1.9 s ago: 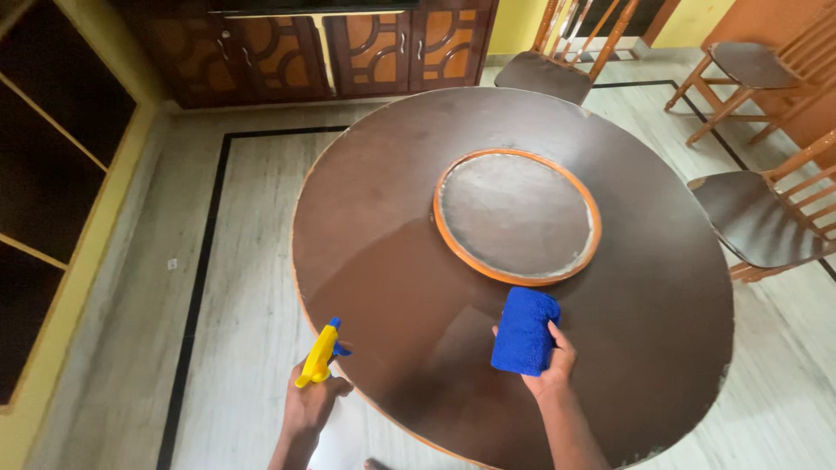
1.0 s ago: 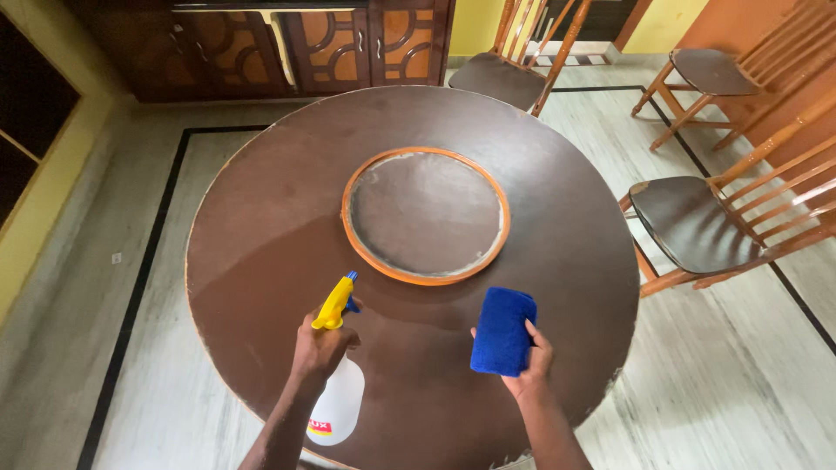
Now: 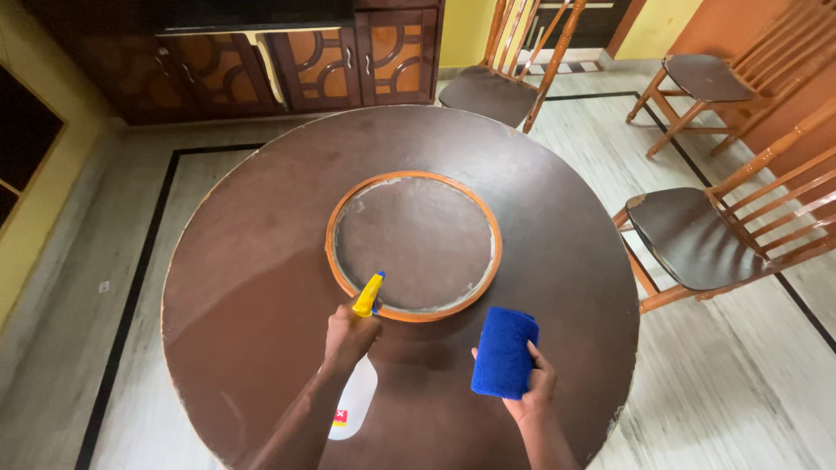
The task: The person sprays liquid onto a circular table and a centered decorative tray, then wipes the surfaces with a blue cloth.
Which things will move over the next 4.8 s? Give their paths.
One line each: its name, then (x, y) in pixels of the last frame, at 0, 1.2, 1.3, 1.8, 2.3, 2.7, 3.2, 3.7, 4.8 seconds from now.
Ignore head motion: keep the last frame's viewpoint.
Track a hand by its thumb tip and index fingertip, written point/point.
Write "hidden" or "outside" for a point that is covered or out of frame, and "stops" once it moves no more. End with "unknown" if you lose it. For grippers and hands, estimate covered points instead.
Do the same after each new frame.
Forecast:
white spray bottle with yellow trigger head: (355, 364) (386, 365) (389, 361) (407, 299) (399, 335) (367, 366) (337, 386) (325, 341) (302, 317)
folded blue cloth: (504, 354) (511, 369) (511, 369) (522, 382) (516, 372) (509, 369) (503, 357) (500, 323) (494, 279)
left hand: (372, 327)/(374, 309) (411, 320)/(413, 303) (411, 313)/(413, 297) (426, 258)/(418, 245) (430, 291)/(430, 281) (392, 326)/(391, 311) (350, 352)/(353, 330) (336, 328)/(334, 294) (318, 314)/(313, 280)
right hand: (529, 342)/(507, 327) (535, 356)/(514, 342) (535, 355)/(513, 341) (547, 370)/(526, 356) (541, 358)/(521, 346) (533, 356)/(512, 343) (525, 341)/(506, 329) (520, 306)/(498, 298) (493, 263)/(514, 255)

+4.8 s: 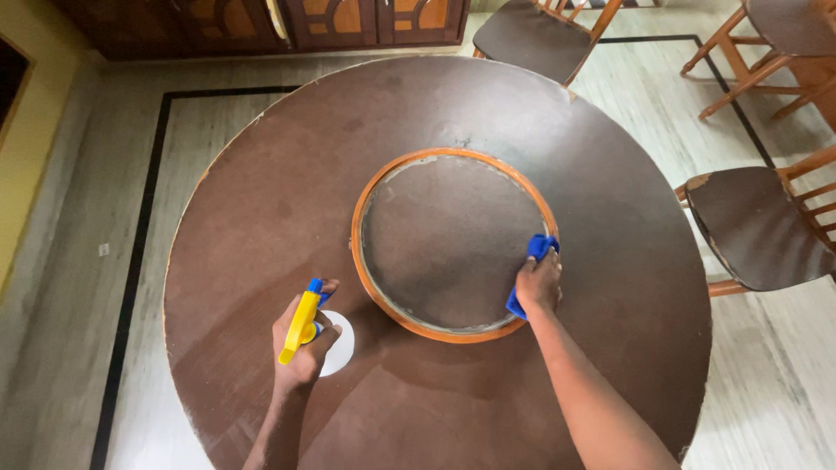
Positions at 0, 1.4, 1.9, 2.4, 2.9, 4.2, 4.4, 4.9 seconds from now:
folded blue cloth: (530, 274) (420, 292) (430, 323) (491, 321) (546, 277) (453, 301) (457, 301) (503, 276)
right hand: (531, 257)/(555, 247) (405, 306)/(397, 277) (425, 325)/(418, 301) (493, 323)/(487, 302) (549, 262)/(549, 252) (438, 312)/(441, 283) (444, 316)/(444, 287) (505, 283)/(501, 260)

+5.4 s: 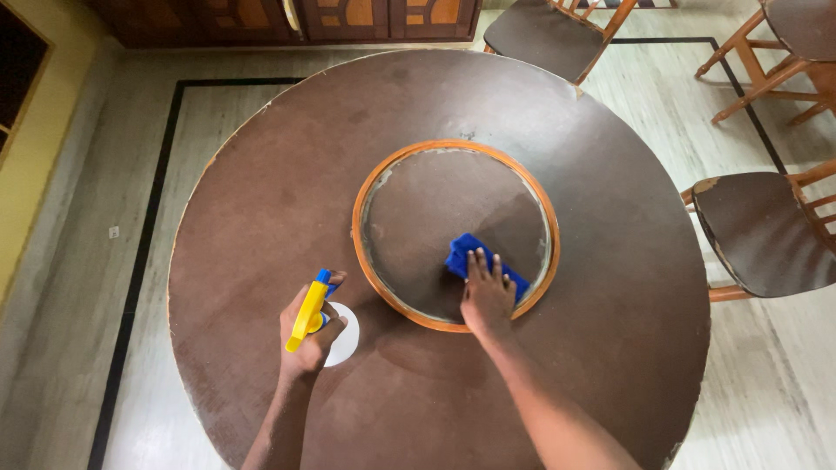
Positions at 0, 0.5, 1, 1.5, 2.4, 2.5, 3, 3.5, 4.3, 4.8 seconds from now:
folded blue cloth: (485, 268) (452, 286) (497, 271) (487, 275) (480, 286) (480, 285) (478, 284) (478, 282) (479, 283) (452, 290)
left hand: (342, 323)/(339, 283) (344, 323)/(341, 280) (343, 324)/(341, 282) (343, 324)/(340, 287) (353, 328)/(295, 284) (360, 335)/(304, 293) (363, 378)/(327, 342) (410, 356)/(405, 310) (394, 315)/(401, 306) (397, 315)/(401, 313)
right hand: (467, 281)/(472, 249) (438, 301)/(440, 272) (494, 284)/(490, 258) (475, 297)/(475, 261) (474, 301)/(465, 275) (475, 301)/(466, 274) (470, 300)/(464, 274) (470, 300)/(464, 269) (469, 301)/(466, 269) (439, 312)/(437, 276)

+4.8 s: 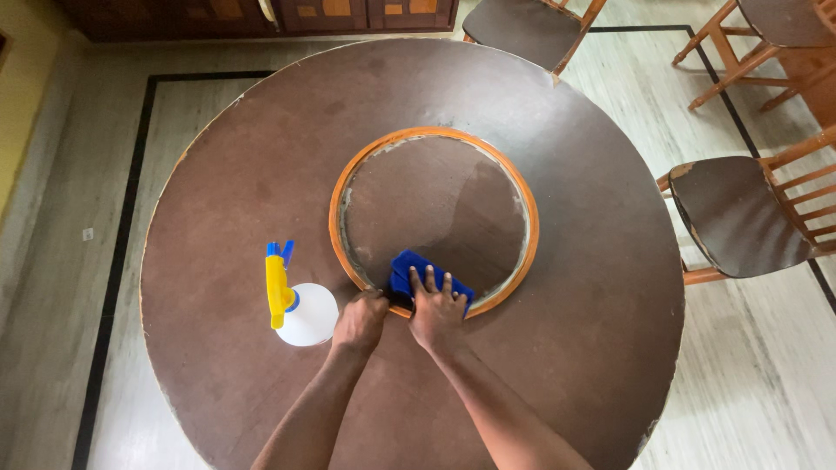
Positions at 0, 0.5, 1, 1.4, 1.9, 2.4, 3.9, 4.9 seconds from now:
folded blue cloth: (430, 282) (462, 278) (468, 277) (469, 279) (463, 278) (465, 279) (459, 276) (459, 271)
left hand: (376, 309)/(380, 307) (419, 324)/(425, 319) (396, 320)/(395, 296) (388, 316)/(393, 312) (385, 315)/(395, 308) (401, 320)/(407, 315) (385, 319)/(394, 312) (407, 323)/(406, 308)
right hand: (417, 305)/(414, 269) (459, 305)/(446, 265) (464, 293)/(452, 263) (460, 296)/(459, 263) (448, 297)/(454, 268) (451, 299)/(456, 268) (442, 291)/(441, 256) (440, 286)/(443, 252)

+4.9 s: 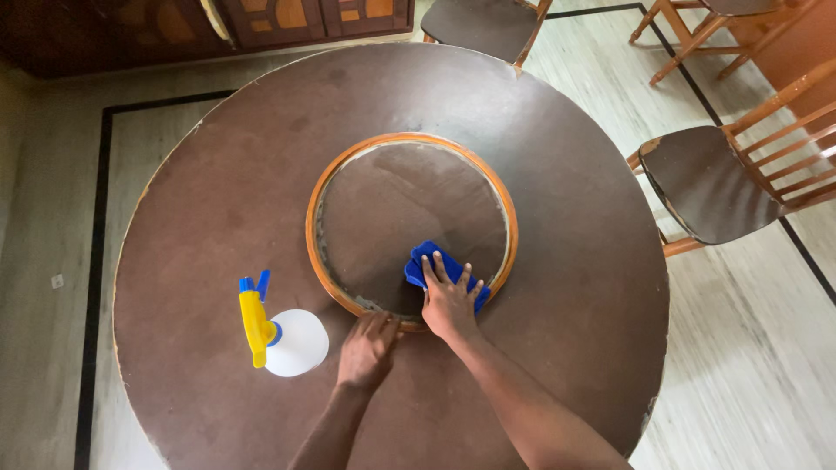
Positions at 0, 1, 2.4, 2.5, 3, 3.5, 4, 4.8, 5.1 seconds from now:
left hand: (396, 335)/(394, 320) (421, 337)/(426, 330) (418, 335)/(420, 336) (420, 337)/(426, 333) (373, 327)/(384, 315) (396, 331)/(406, 324) (392, 327)/(396, 319) (413, 335)/(416, 333) (403, 332)/(402, 322)

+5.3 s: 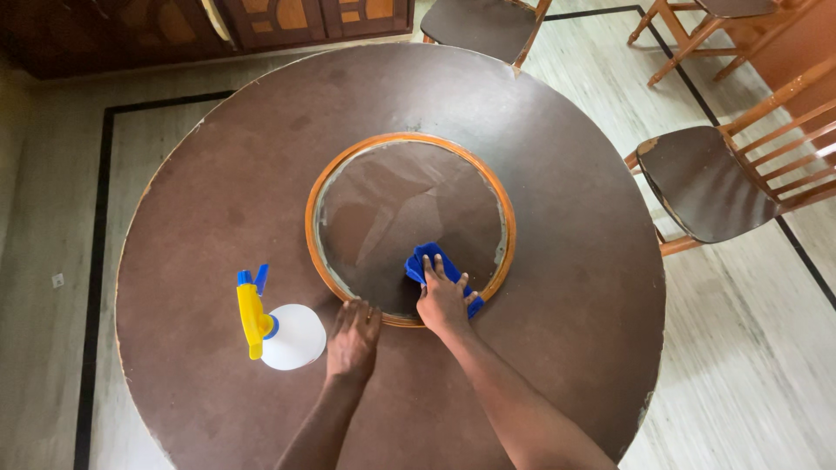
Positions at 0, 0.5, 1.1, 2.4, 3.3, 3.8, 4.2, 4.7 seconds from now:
folded blue cloth: (441, 278) (443, 277) (440, 275) (428, 276) (421, 282) (402, 272) (444, 248) (472, 209)
left hand: (363, 327)/(373, 308) (401, 327)/(407, 327) (381, 333)/(390, 314) (360, 318)/(366, 301) (399, 333)/(403, 327) (401, 333)/(406, 326) (385, 325)/(395, 316) (383, 324)/(390, 324)
right hand: (424, 288)/(426, 255) (422, 286)/(428, 255) (421, 284)/(426, 252) (411, 284)/(416, 253) (405, 291)/(409, 260) (403, 260)/(400, 255) (447, 236)/(443, 231) (475, 221)/(478, 192)

